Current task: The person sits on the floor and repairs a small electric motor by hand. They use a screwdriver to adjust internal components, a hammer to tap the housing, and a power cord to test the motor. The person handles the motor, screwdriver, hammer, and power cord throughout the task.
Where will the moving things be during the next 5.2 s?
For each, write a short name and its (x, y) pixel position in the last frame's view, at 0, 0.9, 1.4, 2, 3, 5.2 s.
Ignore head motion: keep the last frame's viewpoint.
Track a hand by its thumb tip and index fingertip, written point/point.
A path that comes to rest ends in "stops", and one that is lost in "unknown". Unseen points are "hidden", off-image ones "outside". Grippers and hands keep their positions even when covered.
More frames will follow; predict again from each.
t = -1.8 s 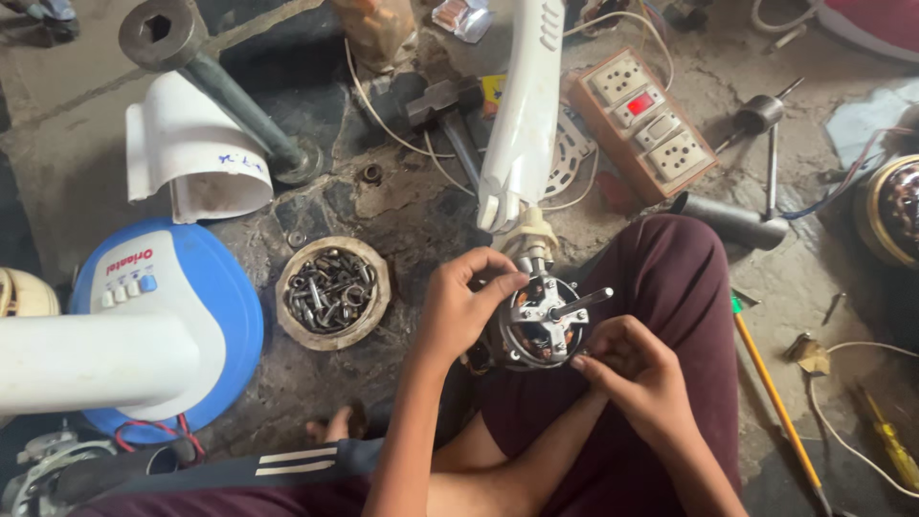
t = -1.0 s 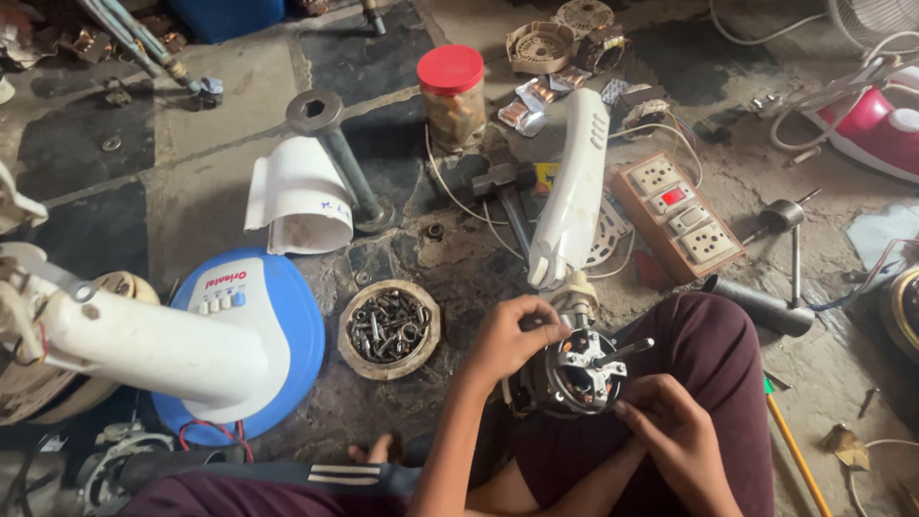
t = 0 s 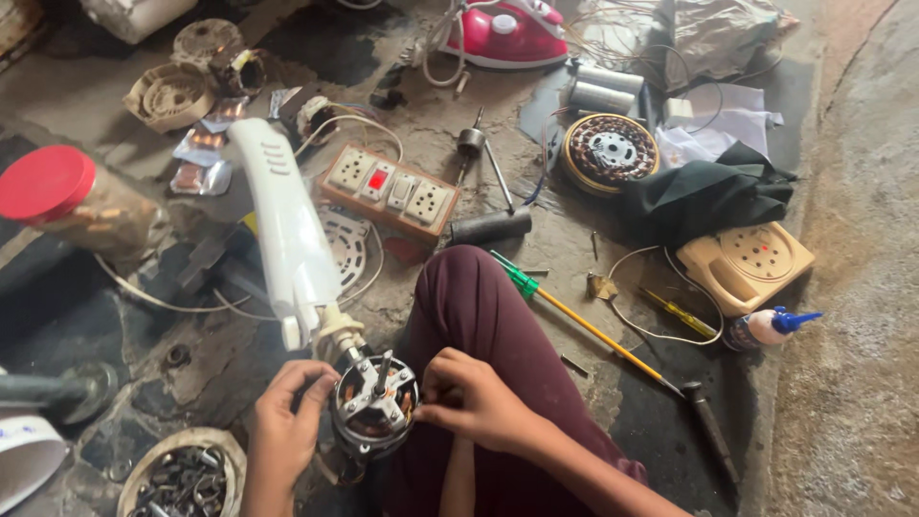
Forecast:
fan motor with white arm: (373, 398) (378, 383) (378, 383) (368, 382) (338, 299) (328, 343)
left hand: (331, 380)/(331, 378) (332, 371)/(329, 368) (305, 445)/(306, 430) (392, 411)/(323, 440) (315, 371)/(273, 402) outside
right hand: (421, 420)/(432, 397) (432, 404)/(435, 387) (432, 400)/(431, 377) (423, 395)/(422, 373) (378, 335)/(363, 309) (407, 354)/(400, 334)

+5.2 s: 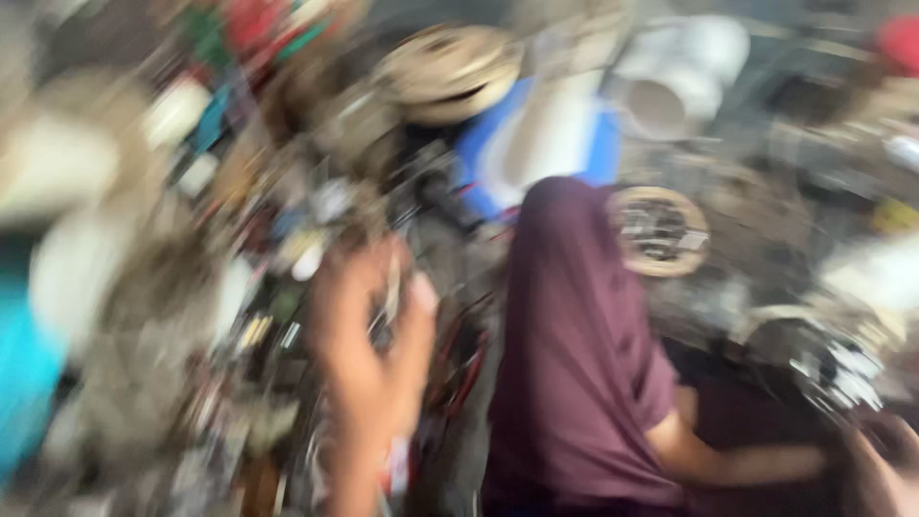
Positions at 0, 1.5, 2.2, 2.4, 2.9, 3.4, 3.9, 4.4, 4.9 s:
fan motor with white arm: (818, 366) (810, 389) (881, 422) (871, 427) (887, 423) (869, 426) (862, 421) (886, 429) (875, 416)
left hand: (418, 294)/(399, 264) (824, 352)/(797, 333) (883, 426)/(893, 392) (888, 439)/(898, 405) (866, 465)/(906, 376) (888, 390)/(881, 383) (893, 388)/(880, 379) (871, 449)/(891, 385) (821, 449)/(877, 369)
right hand: (854, 457)/(866, 444) outside outside outside outside outside outside outside outside

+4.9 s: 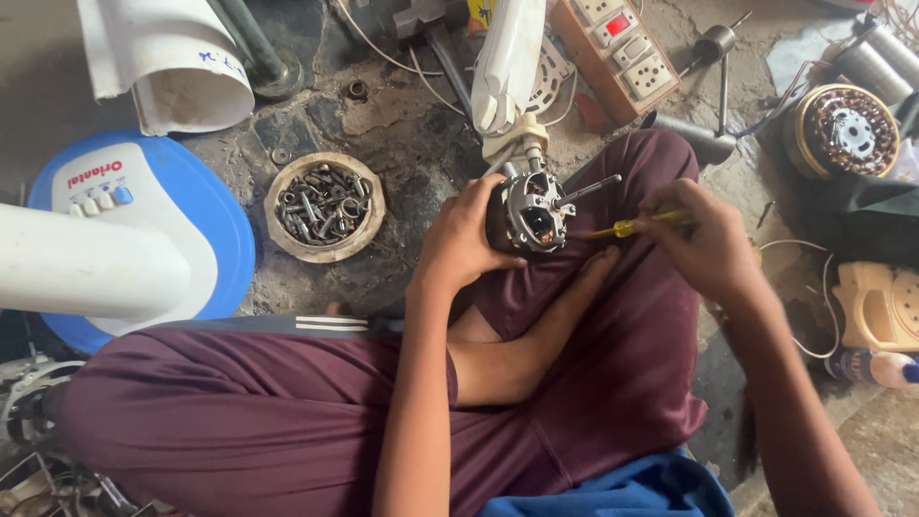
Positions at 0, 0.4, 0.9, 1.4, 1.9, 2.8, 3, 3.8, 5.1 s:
fan motor with white arm: (530, 211) (525, 210) (517, 200) (521, 197) (521, 193) (518, 193) (517, 189) (523, 191) (525, 199)
small yellow screwdriver: (635, 225) (625, 225) (595, 206) (609, 210) (610, 203) (609, 203) (605, 197) (608, 199) (600, 125)
left hand: (525, 268)/(503, 174) (522, 264)/(498, 173) (513, 255)/(490, 162) (512, 254)/(491, 161) (512, 253)/(488, 159) (511, 253)/(487, 159) (510, 252)/(487, 156) (514, 251)/(487, 157) (524, 254)/(496, 164)
right hand: (645, 239)/(645, 208) (635, 234)/(633, 198) (595, 214)/(589, 183) (614, 207)/(612, 180) (611, 204)/(622, 168) (608, 205)/(621, 157) (613, 205)/(612, 168) (602, 213)/(596, 172) (608, 136)/(614, 98)

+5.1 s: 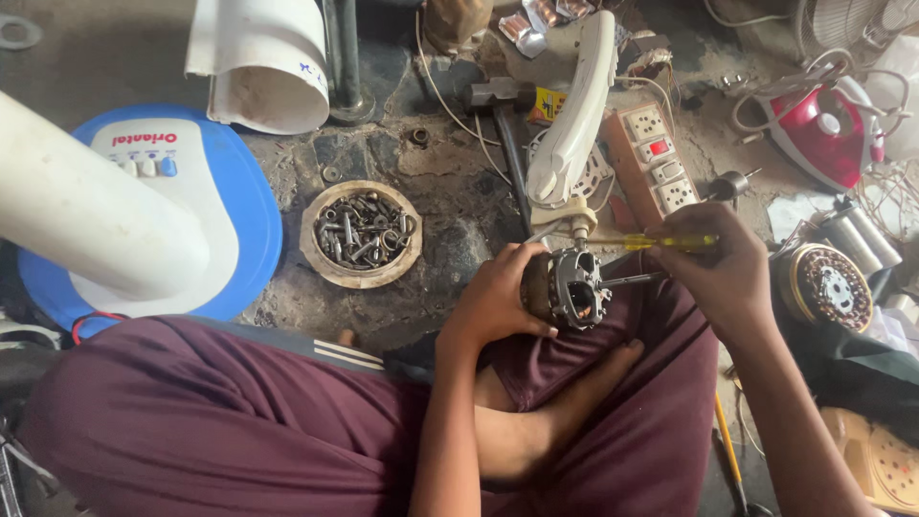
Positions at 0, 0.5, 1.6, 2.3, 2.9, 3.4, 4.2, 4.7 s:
fan motor with white arm: (566, 287) (567, 287) (569, 288) (563, 287) (595, 296) (577, 292) (553, 285) (561, 279)
small yellow screwdriver: (653, 241) (662, 248) (655, 237) (652, 239) (755, 390) (711, 457) hidden hidden
short dark metal pipe: hidden hidden hidden hidden (753, 264) (753, 264) (668, 348) (638, 322)
left hand: (552, 338)/(546, 249) (554, 337)/(548, 248) (559, 336)/(552, 247) (558, 214)/(579, 246) (605, 296)/(598, 260) (591, 338)/(568, 253) (557, 325)/(558, 237) (562, 321)/(558, 238)
right hand: (659, 252)/(671, 222) (664, 253)/(696, 216) (663, 235)/(682, 210) (652, 250)/(666, 202) (769, 401)/(767, 394) (728, 423)/(751, 402) (655, 371)/(684, 311) (602, 359)/(626, 311)

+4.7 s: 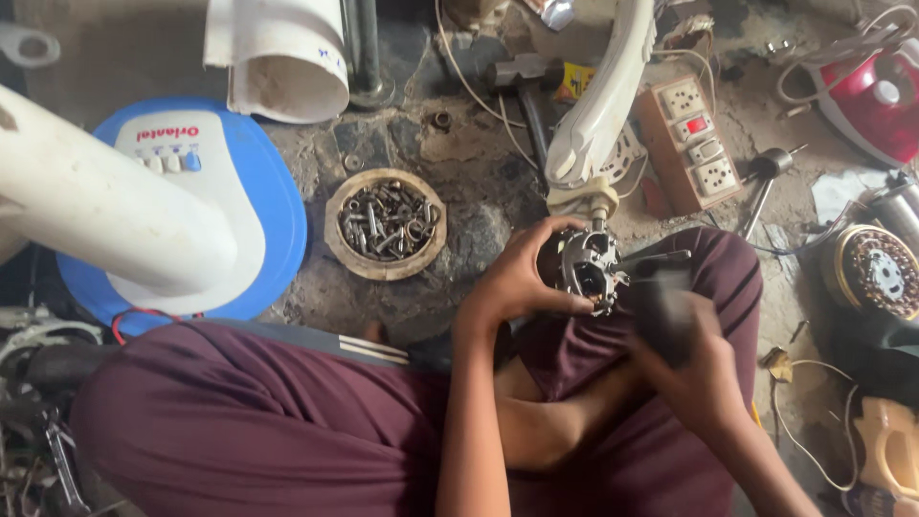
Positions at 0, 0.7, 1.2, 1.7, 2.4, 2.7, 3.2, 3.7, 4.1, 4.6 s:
short dark metal pipe: (663, 313) (627, 289) (685, 291) (643, 239) (627, 335) (633, 341) (674, 328) (724, 262) (670, 324) (640, 300)
left hand: (583, 313)/(578, 225) (581, 315)/(571, 227) (586, 312)/(576, 224) (582, 312)/(572, 226) (577, 311)/(572, 226) (581, 287)/(572, 224) (532, 218)/(577, 232) stops
right hand: (625, 351)/(651, 300) (620, 324)/(660, 285) (657, 337)/(686, 297) (640, 291)/(644, 234) (626, 357)/(647, 341) (610, 379)/(644, 355) (605, 353)/(646, 325) (637, 306)/(666, 288) (629, 352)/(648, 326) (642, 313)/(663, 289)

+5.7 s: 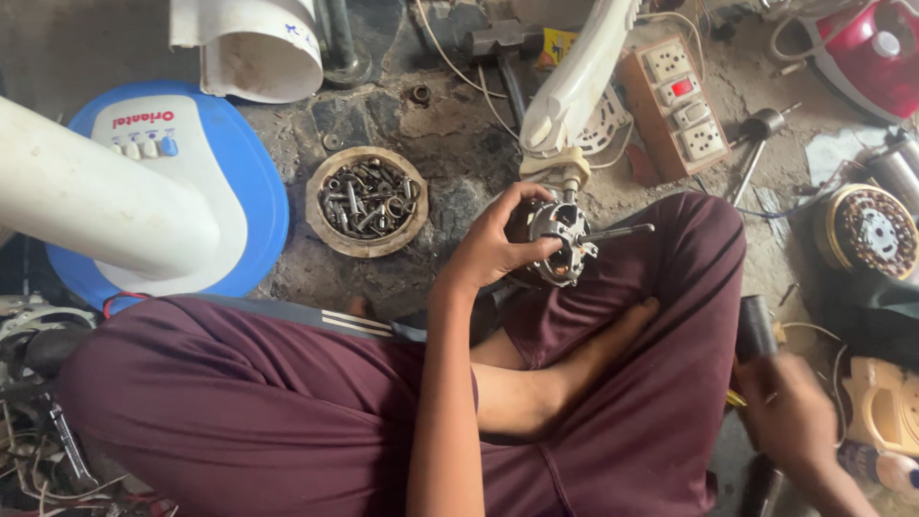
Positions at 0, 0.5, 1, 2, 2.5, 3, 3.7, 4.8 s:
fan motor with white arm: (553, 241) (551, 248) (519, 230) (636, 304) (595, 348) (589, 342) (600, 338) (593, 332)
small yellow screwdriver: (735, 399) (735, 399) (735, 399) (735, 399) (735, 399) (735, 399) (740, 392) (708, 278)
left hand: (558, 250)/(549, 199) (545, 257)/(516, 206) (501, 232)/(495, 199) (506, 232)/(503, 227) (640, 393)/(553, 307) (618, 376)/(557, 296) (615, 375)/(600, 297) (615, 368)/(601, 290)
right hand: (745, 380)/(756, 374) (726, 414)/(727, 402) (566, 197)/(514, 217) (675, 284)/(622, 270) (621, 316)/(582, 312) (753, 425)/(757, 439) (737, 413)/(748, 402) (703, 288)/(737, 261)

